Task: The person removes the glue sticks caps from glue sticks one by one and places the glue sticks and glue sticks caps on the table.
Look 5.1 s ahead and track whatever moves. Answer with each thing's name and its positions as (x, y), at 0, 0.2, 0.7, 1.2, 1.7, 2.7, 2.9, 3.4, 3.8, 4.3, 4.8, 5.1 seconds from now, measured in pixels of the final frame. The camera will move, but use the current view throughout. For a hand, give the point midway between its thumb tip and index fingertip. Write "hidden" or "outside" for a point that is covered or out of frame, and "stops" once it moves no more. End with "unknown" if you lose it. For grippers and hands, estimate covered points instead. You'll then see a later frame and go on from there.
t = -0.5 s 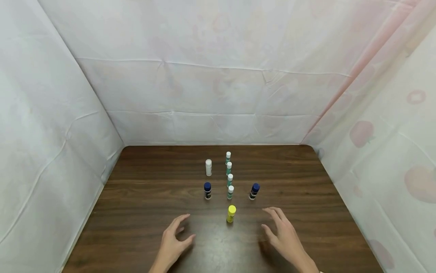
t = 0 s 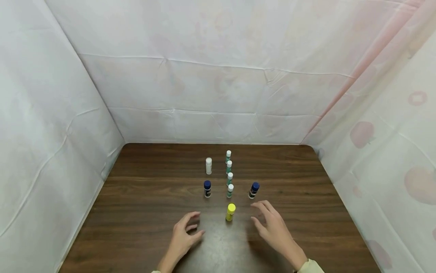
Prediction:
yellow glue stick: (230, 215) (230, 215) (230, 215) (230, 215) (230, 215) (221, 213) (220, 215) (218, 222) (216, 226) (215, 232) stops
yellow cap: (232, 208) (232, 208) (232, 208) (232, 208) (233, 208) (233, 209) (234, 211) (234, 220) (234, 225) (233, 231) (232, 233) (232, 229)
left hand: (201, 225) (205, 224) (218, 219) (227, 215) (232, 215) (225, 214) (224, 217) (221, 226) (220, 229) (219, 236) stops
right hand: (250, 214) (246, 213) (237, 210) (228, 210) (227, 211) (229, 213) (230, 215) (232, 225) (232, 231) (232, 238) (232, 240) (232, 235)

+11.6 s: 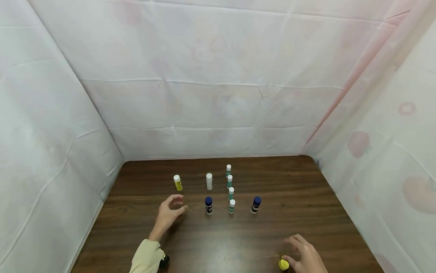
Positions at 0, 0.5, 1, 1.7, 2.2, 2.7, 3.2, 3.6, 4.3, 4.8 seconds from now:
left hand: (182, 204) (187, 212) (191, 213) (197, 212) (203, 210) (206, 209) stops
right hand: (282, 254) (270, 239) (258, 228) (239, 213) (228, 208) (216, 203) (209, 203) (206, 205) (211, 207) unknown

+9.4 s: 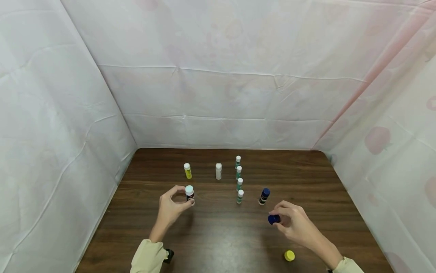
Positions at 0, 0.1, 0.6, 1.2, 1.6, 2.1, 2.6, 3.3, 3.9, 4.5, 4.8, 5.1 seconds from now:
dark blue glue stick: (190, 196) (189, 194) (186, 188) (185, 186) stops
dark blue cap: (274, 219) (275, 220) (280, 224) (281, 233) (282, 234) (283, 235) stops
left hand: (189, 199) (188, 197) (185, 191) (184, 188) (184, 187) (185, 185) (185, 186) (193, 197) (204, 200) (213, 200) (218, 201) (223, 201)
right hand: (271, 222) (272, 223) (279, 229) (281, 237) (282, 238) (283, 241) (284, 242) (283, 226) (275, 216) (264, 207) (258, 204) (253, 202)

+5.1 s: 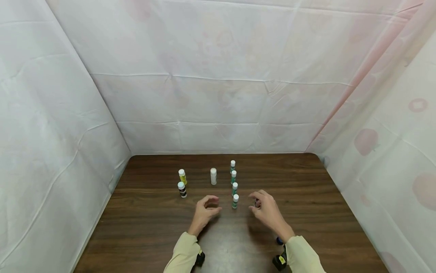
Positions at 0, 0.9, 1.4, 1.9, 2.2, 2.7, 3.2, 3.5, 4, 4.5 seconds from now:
green glue stick: (235, 203) (235, 203) (234, 204) (232, 203) (230, 203) (227, 206) (221, 212) (220, 217) (217, 224) (210, 224)
white cap: (236, 197) (236, 197) (235, 198) (236, 199) (236, 199) (236, 203) (234, 209) (233, 214) (232, 222) (243, 220)
left hand: (218, 206) (232, 202) (234, 204) (234, 204) (232, 203) (229, 208) (225, 215) (223, 220) (220, 229) (210, 228)
right hand: (248, 205) (234, 199) (233, 200) (233, 201) (233, 200) (233, 204) (232, 212) (231, 218) (231, 227) (242, 226)

